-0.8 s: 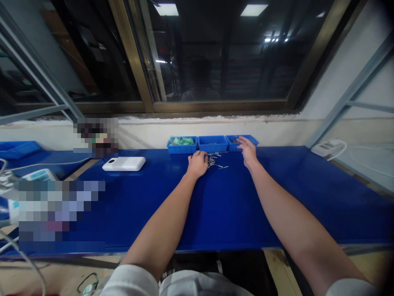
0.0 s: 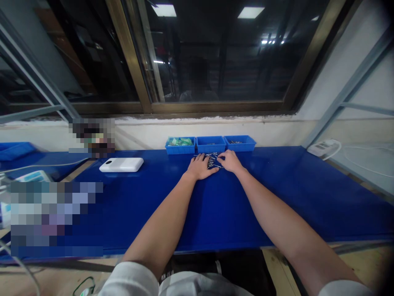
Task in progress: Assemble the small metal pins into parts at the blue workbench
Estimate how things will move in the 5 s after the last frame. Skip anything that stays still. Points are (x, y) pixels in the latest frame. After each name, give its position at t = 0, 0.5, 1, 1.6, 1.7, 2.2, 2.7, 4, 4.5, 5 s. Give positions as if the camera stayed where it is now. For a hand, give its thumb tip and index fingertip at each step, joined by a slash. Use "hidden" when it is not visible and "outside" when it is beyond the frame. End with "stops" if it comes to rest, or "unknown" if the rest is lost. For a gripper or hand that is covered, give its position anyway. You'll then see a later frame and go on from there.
left hand: (219, 168)/(210, 157) (218, 167)/(210, 156) (218, 167)/(210, 157) (213, 160)/(210, 153) (211, 158)/(211, 154) (212, 157)/(211, 154) (208, 158)/(207, 152) (211, 162)/(211, 160) (211, 158)/(211, 159) (209, 156)/(207, 154)
right hand: (218, 158)/(217, 158) (217, 158)/(216, 155) (215, 159)/(213, 159) (219, 156)/(218, 159) (218, 156)/(217, 159) (220, 148)/(218, 153) (225, 147)/(227, 141) (217, 161)/(215, 162) (214, 156)/(214, 158) (225, 151)/(228, 138)

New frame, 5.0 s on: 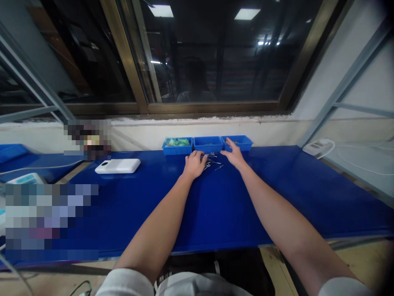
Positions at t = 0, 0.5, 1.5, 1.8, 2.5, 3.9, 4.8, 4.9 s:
left hand: (206, 156)/(205, 154) (214, 167)/(209, 158) (209, 158)/(211, 160) (209, 157)/(210, 157) (206, 159)/(205, 152) (213, 167)/(209, 159) (212, 166)/(209, 156) (211, 162)/(210, 155)
right hand: (222, 151)/(226, 139) (213, 163)/(213, 163) (211, 153)/(213, 155) (215, 151)/(215, 155) (219, 154)/(223, 140) (215, 163)/(213, 160) (217, 159)/(216, 161) (215, 158)/(214, 161)

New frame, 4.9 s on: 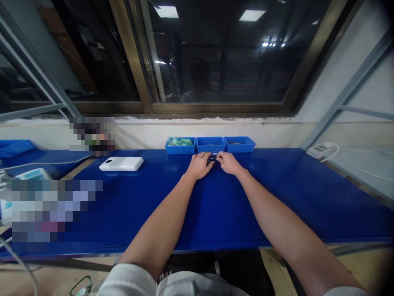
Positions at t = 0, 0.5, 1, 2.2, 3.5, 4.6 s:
right hand: (217, 159)/(217, 161) (218, 154)/(218, 157) (227, 148)/(232, 137) (222, 165)/(217, 165) (228, 147)/(230, 139) (218, 161)/(216, 161)

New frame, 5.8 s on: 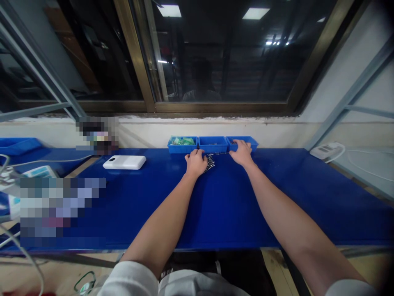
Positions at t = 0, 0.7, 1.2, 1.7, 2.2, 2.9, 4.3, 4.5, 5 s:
small metal pin: hidden hidden (216, 163) (217, 158) (217, 154) hidden hidden hidden hidden
left hand: (204, 156)/(205, 152) (218, 168)/(210, 157) (218, 168)/(215, 162) (214, 158)/(216, 160) (213, 156)/(215, 154) (216, 164)/(211, 156) (213, 160)/(214, 160) (211, 158)/(212, 159) (209, 157)/(208, 153)
right hand: (231, 151)/(232, 141) (216, 162)/(214, 155) (216, 164)/(214, 165) (219, 158)/(219, 161) (220, 153)/(219, 154) (224, 155)/(225, 143) (219, 157)/(216, 155) (217, 157)/(217, 157) (226, 151)/(227, 146)

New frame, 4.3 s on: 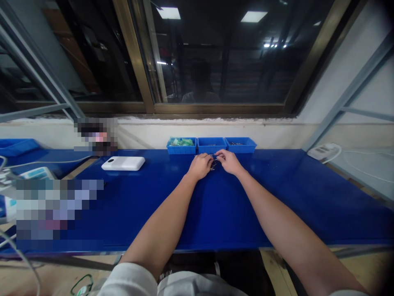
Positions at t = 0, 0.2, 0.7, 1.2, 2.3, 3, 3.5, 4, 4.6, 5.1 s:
small metal pin: hidden hidden hidden hidden (212, 156) (217, 155) (220, 150) hidden hidden hidden
left hand: (212, 160)/(213, 161) (210, 159)/(212, 160) (208, 158)/(207, 154) (212, 162)/(208, 155) (212, 159)/(212, 161) (206, 159)/(207, 155) (206, 161)/(207, 159) (211, 159)/(209, 159) (215, 164)/(214, 162) (212, 164)/(213, 162)
right hand: (218, 157)/(215, 156) (216, 158)/(216, 157) (225, 152)/(226, 147) (219, 159)/(219, 152) (214, 158)/(213, 158) (220, 155)/(224, 161) (223, 153)/(220, 152) (219, 155)/(216, 146) (215, 161)/(215, 164) (216, 163)/(216, 166)

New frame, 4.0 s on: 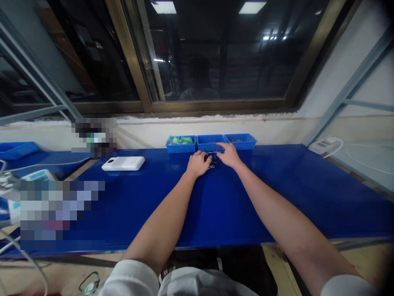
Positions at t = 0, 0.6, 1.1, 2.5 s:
small metal pin: hidden hidden (215, 161) (214, 153)
right hand: (218, 152)/(215, 144) (215, 159)/(215, 162) (216, 161)/(216, 163) (218, 153)/(216, 156)

